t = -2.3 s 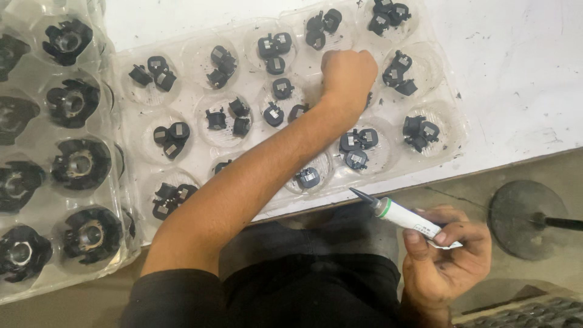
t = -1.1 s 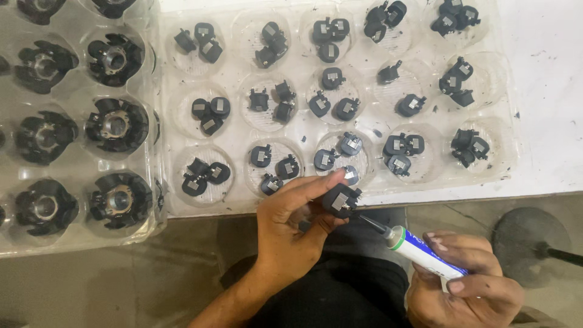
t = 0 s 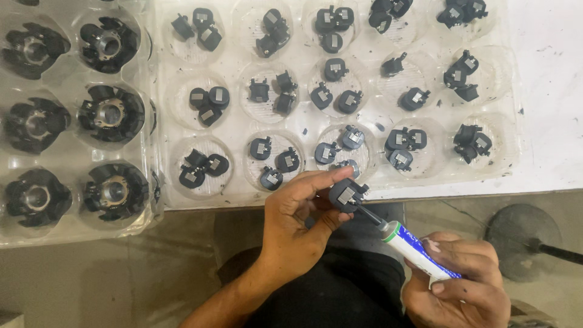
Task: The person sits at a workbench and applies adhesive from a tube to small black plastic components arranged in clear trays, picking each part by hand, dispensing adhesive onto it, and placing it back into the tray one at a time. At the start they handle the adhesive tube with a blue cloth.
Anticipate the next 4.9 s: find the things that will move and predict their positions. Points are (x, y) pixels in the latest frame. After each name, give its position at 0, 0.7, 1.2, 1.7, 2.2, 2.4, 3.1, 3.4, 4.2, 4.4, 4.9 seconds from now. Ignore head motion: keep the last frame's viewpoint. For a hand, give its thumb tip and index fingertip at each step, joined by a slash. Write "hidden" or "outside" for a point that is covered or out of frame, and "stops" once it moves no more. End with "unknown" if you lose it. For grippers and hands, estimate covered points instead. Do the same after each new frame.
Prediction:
white and blue adhesive tube: (415, 250) (439, 247) (423, 244) (422, 242) (446, 252) (452, 250) (457, 240) (453, 243) (431, 256) (426, 261) (416, 255)
small black plastic component: (346, 195) (358, 205) (359, 206) (353, 203) (386, 94) (388, 93) (393, 91) stops
small black plastic component: (393, 66) (393, 66) (393, 66) (393, 66) (393, 66) (393, 66) hidden hidden (354, 196) (360, 200) (356, 201)
left hand: (347, 214)/(349, 173) (353, 221)/(359, 188) (349, 220)/(360, 192) (340, 212)/(362, 189) (390, 109)/(378, 83) (397, 96)/(377, 71) (385, 74)/(392, 72) (393, 54)/(413, 47) (360, 207)/(357, 174) (362, 213)/(363, 182) (356, 214)/(362, 179)
right hand: (411, 257)/(447, 280) (435, 241)/(476, 269) (420, 243)/(458, 266) (419, 248)/(458, 267) (439, 253)/(481, 277) (442, 249)/(487, 274) (456, 245)/(485, 264) (455, 249)/(482, 267) (428, 265)/(469, 279) (418, 265)/(462, 285) (410, 266)/(447, 284)

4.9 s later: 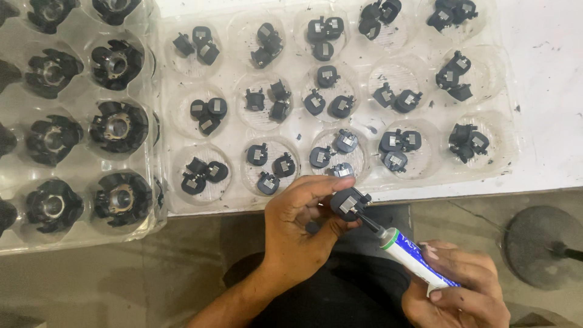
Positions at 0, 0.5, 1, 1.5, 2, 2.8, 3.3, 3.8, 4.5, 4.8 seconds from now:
white and blue adhesive tube: (412, 258) (413, 257) (412, 254) (424, 251) (423, 251) (466, 246) (483, 241) (469, 244) (462, 249) (405, 262)
small black plastic component: (347, 204) (348, 200) (349, 198) (363, 213) (360, 211) (394, 54) (396, 72) stops
small black plastic component: (390, 10) (390, 10) (390, 10) (390, 10) (390, 10) (390, 10) hidden hidden (351, 194) (327, 215)
left hand: (348, 218)/(351, 183) (349, 217)/(350, 179) (358, 216)/(353, 178) (356, 229)/(362, 198) (346, 224)/(363, 200) (379, 61)/(397, 42) (381, 50)/(401, 31) unknown
right hand: (406, 269)/(442, 287) (407, 269)/(441, 285) (408, 261)/(440, 282) (421, 251)/(459, 276) (418, 249)/(454, 271) (467, 251)/(496, 275) (480, 244)/(508, 266) (467, 249)/(495, 270) (455, 252)/(491, 269) (402, 266)/(445, 278)

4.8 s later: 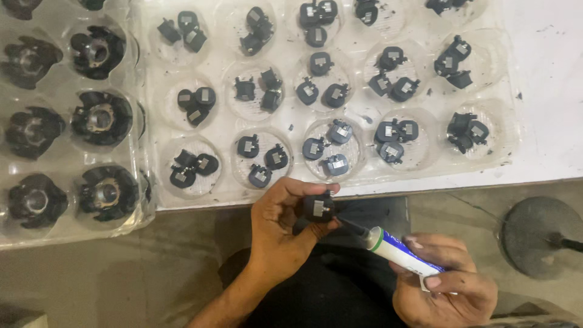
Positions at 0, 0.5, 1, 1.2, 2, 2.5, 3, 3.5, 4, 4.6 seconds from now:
white and blue adhesive tube: (401, 255) (398, 261) (398, 260) (399, 259) (412, 260) (406, 255) (456, 249) (434, 234) (440, 234) (466, 233)
small black plastic component: (319, 208) (319, 212) (319, 210) (319, 209) (338, 222) (330, 217) (351, 81) (404, 17) stops
left hand: (334, 221)/(321, 189) (329, 224)/(323, 190) (329, 227)/(327, 189) (332, 226)/(326, 187) (340, 240)/(348, 203) (324, 228)/(339, 204) (352, 103)/(348, 68) (382, 24)/(392, 8) (375, 12)/outside (387, 31)/(387, 31)
right hand: (397, 260)/(441, 271) (390, 265)/(431, 282) (388, 270)/(424, 285) (392, 269)/(427, 286) (403, 264)/(447, 284) (401, 254)/(438, 276) (443, 246)/(491, 270) (426, 238)/(463, 256) (433, 238)/(467, 258) (460, 239)/(491, 257)

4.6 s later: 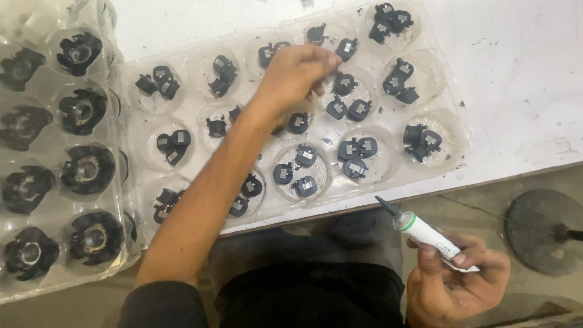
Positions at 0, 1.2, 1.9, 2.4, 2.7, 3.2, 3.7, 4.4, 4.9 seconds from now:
white and blue adhesive tube: (430, 237) (373, 261) (374, 264) (379, 265) (383, 261) (388, 258) (391, 254) (437, 255) (444, 245)
small black plastic component: hidden (291, 228) (295, 223) (297, 221) (302, 220) (319, 230) (319, 225) (328, 116) (332, 55)
left hand: (333, 64)/(335, 63) (307, 237)/(295, 208) (308, 237)/(297, 203) (310, 237)/(298, 201) (316, 238)/(305, 203) (318, 248)/(325, 214) (313, 235)/(326, 211) (339, 53)/(315, 41) (315, 35)/(325, 23)
right hand: (424, 243)/(456, 258) (372, 267)/(406, 278) (372, 270)/(397, 286) (374, 272)/(401, 286) (375, 261)/(412, 277) (385, 255)/(416, 274) (391, 257)/(423, 274) (430, 253)/(470, 278) (435, 248)/(470, 270)

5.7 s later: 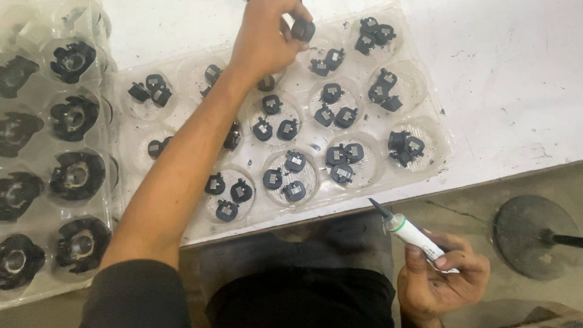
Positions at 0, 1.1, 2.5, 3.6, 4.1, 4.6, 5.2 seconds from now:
white and blue adhesive tube: (418, 240) (364, 243) (353, 255) (355, 245) (348, 241) (393, 238) (400, 233)
small black plastic component: (302, 30) (256, 219) (271, 219) (287, 222) (281, 222) (295, 65) (310, 48)
left hand: (304, 49)/(303, 27) (282, 225)/(264, 195) (288, 233)/(276, 198) (285, 238)/(289, 208) (275, 229)/(298, 206) (298, 79)/(293, 51) (300, 41)/(314, 22)
right hand: (414, 242)/(441, 258) (380, 264)/(390, 256) (348, 257)/(376, 272) (353, 246)/(375, 260) (350, 241)/(371, 257) (388, 239)/(417, 262) (395, 237)/(421, 253)

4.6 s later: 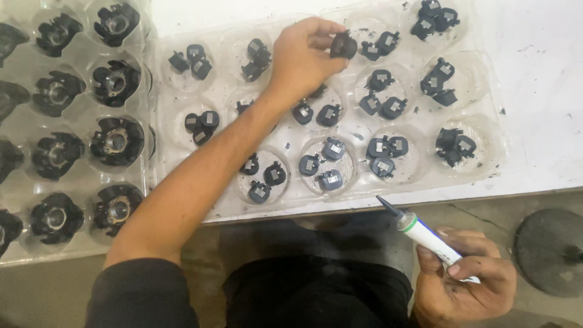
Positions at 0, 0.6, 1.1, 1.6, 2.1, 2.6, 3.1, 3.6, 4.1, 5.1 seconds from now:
white and blue adhesive tube: (431, 241) (437, 236) (423, 231) (430, 233) (407, 249) (397, 264) (393, 267) (394, 267) (388, 259) (394, 257)
small black plastic component: (343, 46) (361, 30) stops
small black plastic component: hidden hidden hidden (288, 48) (301, 214) (298, 222) (302, 224) (302, 221) (315, 220) (314, 229)
left hand: (344, 62)/(342, 31) (346, 22)/(365, 1) (293, 52)/(307, 30) (292, 67)/(296, 27) (319, 233)/(305, 189) (313, 237)/(309, 201) (322, 242)/(314, 200) (322, 240)/(313, 200) (331, 239)/(323, 202) (318, 246)/(332, 217)
right hand: (425, 241)/(456, 268) (430, 239)/(459, 260) (419, 235)/(446, 253) (425, 236)/(454, 257) (401, 250)/(434, 266) (391, 266)/(426, 284) (389, 271)/(417, 295) (390, 270)/(418, 293) (384, 261)/(417, 278) (387, 260)/(418, 273)

